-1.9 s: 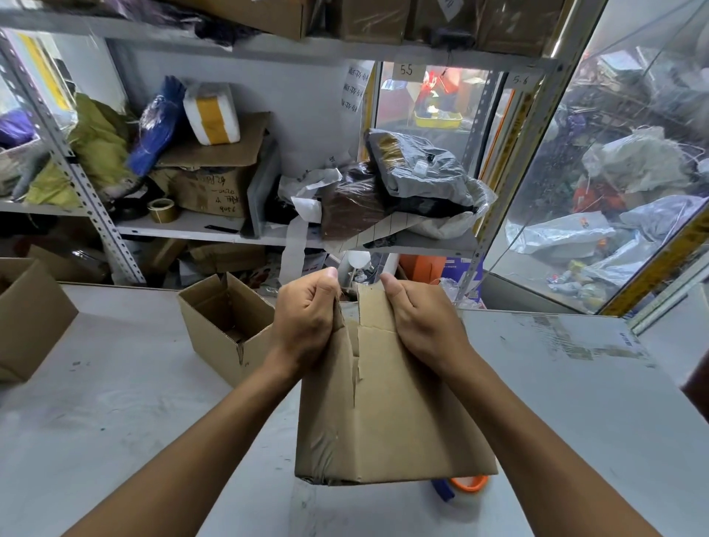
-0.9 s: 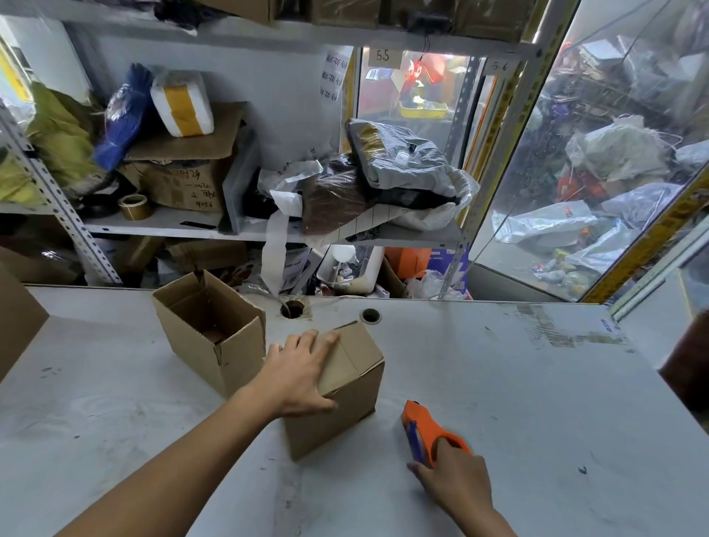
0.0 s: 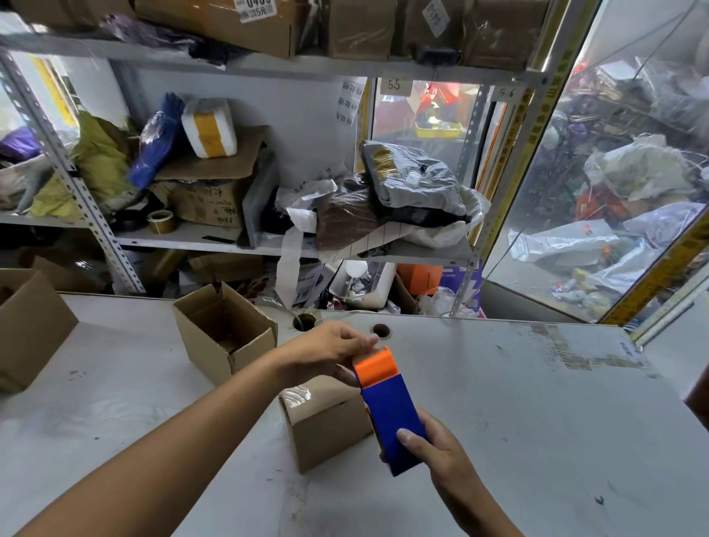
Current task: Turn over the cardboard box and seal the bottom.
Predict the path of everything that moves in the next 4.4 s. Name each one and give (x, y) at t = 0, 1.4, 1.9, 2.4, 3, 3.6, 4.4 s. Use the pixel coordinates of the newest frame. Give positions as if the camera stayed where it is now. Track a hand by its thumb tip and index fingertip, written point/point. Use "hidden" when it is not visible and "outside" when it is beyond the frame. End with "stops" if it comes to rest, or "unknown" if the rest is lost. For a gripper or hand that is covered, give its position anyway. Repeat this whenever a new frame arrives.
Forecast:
small brown cardboard box: (327, 419) (327, 419) (338, 408) stops
orange and blue tape gun: (389, 412) (405, 464) (377, 476) (369, 472) (369, 471) (374, 491) (369, 481)
left hand: (376, 340)/(378, 357) (340, 356)/(342, 361) (341, 362)/(339, 364) (338, 377)/(335, 352) (355, 403)/(344, 381) (353, 402)/(343, 382) (354, 410)/(345, 375)
right hand: (396, 430)/(386, 418) (380, 449)/(382, 479) (369, 459)/(372, 485) (365, 459)/(367, 482) (365, 463)/(363, 481) (367, 476)/(365, 493) (366, 465)/(367, 500)

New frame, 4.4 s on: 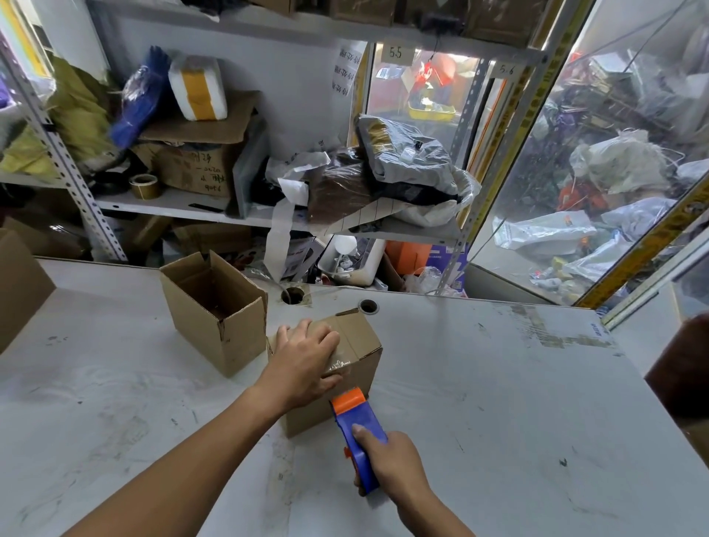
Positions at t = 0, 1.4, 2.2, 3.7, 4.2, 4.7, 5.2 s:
orange and blue tape gun: (359, 436) (370, 409) (364, 436) (361, 434) (366, 441) (367, 445) (361, 432)
left hand: (344, 376)/(335, 343) (373, 333)/(367, 342) (332, 330)/(329, 334) (352, 355)/(346, 347) (351, 368)/(343, 356) (354, 370)/(344, 359) (350, 383)/(344, 351)
right hand: (354, 426)/(354, 457) (377, 406)/(383, 432) (375, 426)/(373, 452) (374, 420)/(368, 442) (376, 427)/(368, 447) (375, 435)/(367, 458) (368, 422)/(369, 453)

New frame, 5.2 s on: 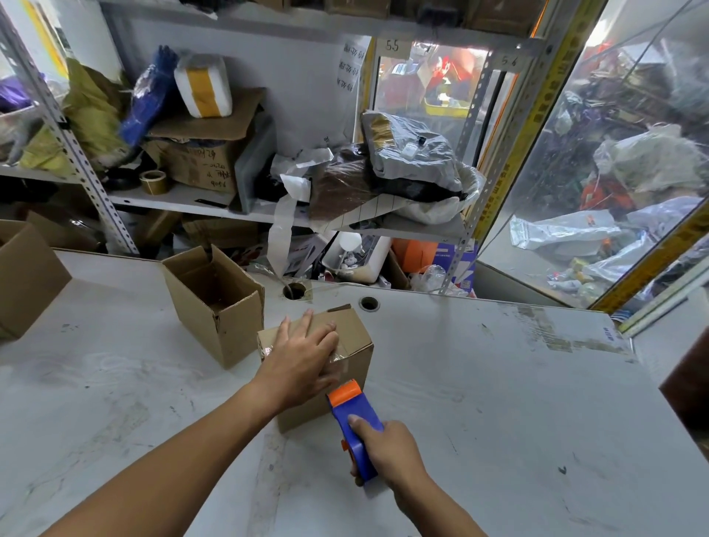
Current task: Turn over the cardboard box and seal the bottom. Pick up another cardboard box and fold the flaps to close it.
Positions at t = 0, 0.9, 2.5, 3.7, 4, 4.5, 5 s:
small brown cardboard box: (318, 369) (317, 361) (284, 368) (52, 281) (95, 289) stops
small brown cardboard box: (214, 304) (214, 304) (214, 304) (214, 304) (214, 304) (202, 310) (277, 356)
orange and blue tape gun: (354, 427) (405, 408) (388, 421) stops
left hand: (338, 378)/(333, 346) (339, 385)/(332, 349) (249, 395)/(243, 318) (48, 314)/(9, 291) (107, 311)/(41, 302) (107, 296)/(43, 253) (193, 319)/(224, 303)
right hand: (352, 418)/(352, 448) (390, 417)/(409, 409) (302, 407)/(331, 344) (243, 346)/(254, 326) (220, 334)/(236, 304) (213, 311)/(224, 318) (342, 290)/(337, 311)

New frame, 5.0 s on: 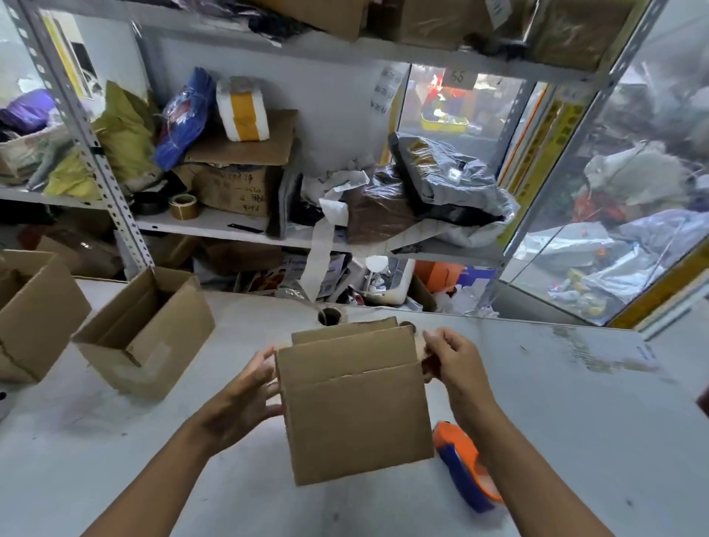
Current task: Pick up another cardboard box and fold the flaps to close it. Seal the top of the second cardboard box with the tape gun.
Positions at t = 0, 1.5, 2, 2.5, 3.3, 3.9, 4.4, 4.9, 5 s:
small brown cardboard box: (354, 401) (376, 418) (378, 411) (378, 406) (363, 415) stops
orange and blue tape gun: (465, 465) (465, 465) (465, 465) (472, 454) (442, 390) (434, 389) (435, 387) (435, 385) (436, 392)
left hand: (287, 372)/(293, 344) (342, 463)/(342, 357) (355, 455)/(358, 369) (385, 426)/(356, 350) (416, 324)/(421, 334) (395, 332)/(396, 344) (392, 336)/(394, 339) (361, 317)/(364, 317) (356, 324)/(359, 324)
right hand: (426, 330)/(425, 353) (406, 430)/(387, 400) (445, 385)/(434, 393) (457, 473)/(481, 423) (438, 400)/(423, 352) (433, 406)/(417, 349) (434, 393)/(414, 351) (426, 370)/(421, 381) (429, 377)/(424, 387)

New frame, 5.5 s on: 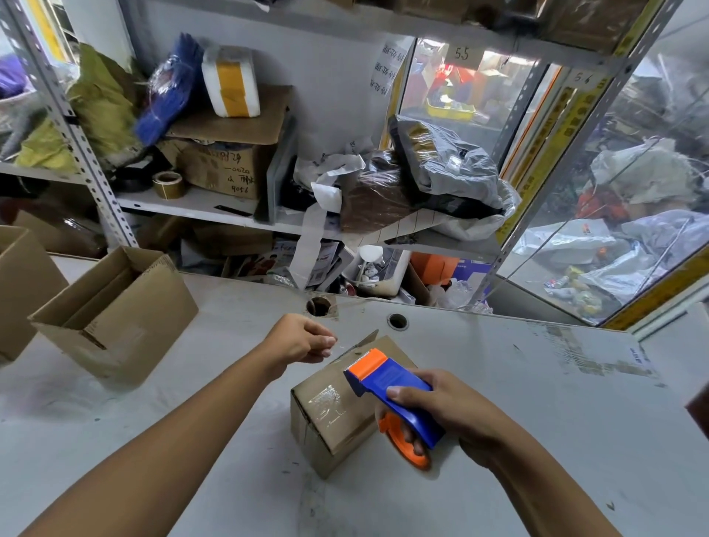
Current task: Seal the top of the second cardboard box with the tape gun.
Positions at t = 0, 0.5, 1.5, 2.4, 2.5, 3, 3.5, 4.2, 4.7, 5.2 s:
small brown cardboard box: (341, 406) (341, 406) (348, 400) (352, 400) (352, 402) (354, 402) (358, 403) (354, 395) (340, 401) (340, 401)
orange and blue tape gun: (397, 401) (378, 404) (378, 409) (428, 463) (431, 463) (439, 486) (419, 468) (442, 471) (425, 365) (390, 359)
left hand: (329, 341)/(332, 342) (332, 357)/(336, 355) (375, 419)/(337, 344) (376, 412)/(334, 340) (376, 413)/(333, 342) (367, 419)/(334, 341) (380, 408)/(331, 337) (388, 401)/(352, 330) (372, 332)/(374, 341) (335, 314)/(333, 323)
right hand: (386, 383)/(383, 399) (375, 389)/(375, 402) (374, 392)/(373, 403) (416, 433)/(412, 449) (416, 431)/(411, 445) (419, 458)/(414, 467) (397, 442)/(403, 451) (428, 458)/(425, 445) (414, 370)/(405, 332) (392, 365)/(384, 366)

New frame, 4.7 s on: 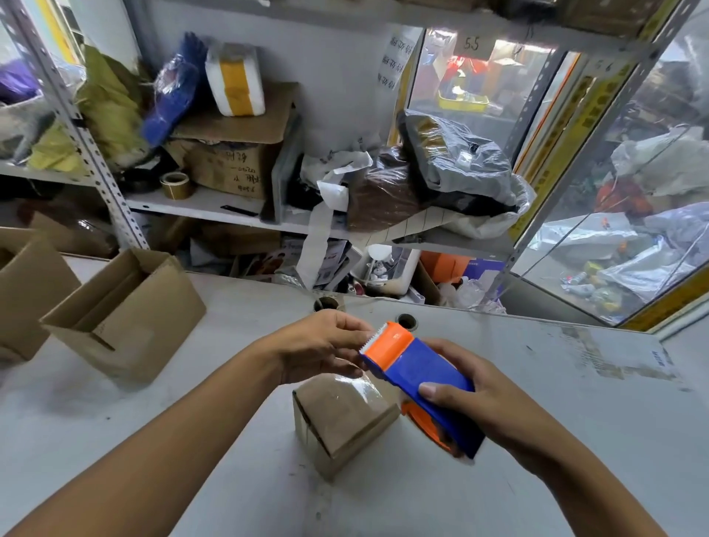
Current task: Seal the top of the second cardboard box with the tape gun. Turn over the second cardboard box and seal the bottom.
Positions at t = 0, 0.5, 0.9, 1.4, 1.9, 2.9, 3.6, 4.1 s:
small brown cardboard box: (343, 415) (343, 415) (343, 415) (343, 415) (352, 404) (365, 411) (369, 398) (363, 397)
orange and blue tape gun: (423, 390) (409, 393) (413, 410) (414, 421) (416, 425) (426, 476) (430, 451) (440, 463)
left hand: (376, 338)/(379, 347) (340, 317)/(338, 326) (331, 323)/(330, 334) (341, 363)/(345, 366) (362, 411)/(362, 344) (396, 415)/(360, 341) (406, 408)/(373, 335) (392, 390)/(361, 319)
right hand: (418, 382)/(409, 340) (396, 373)/(387, 374) (399, 385)/(387, 373) (400, 397)/(391, 389) (401, 397)/(395, 390) (417, 456)/(415, 462) (424, 465)/(442, 430) (418, 483)/(446, 424)

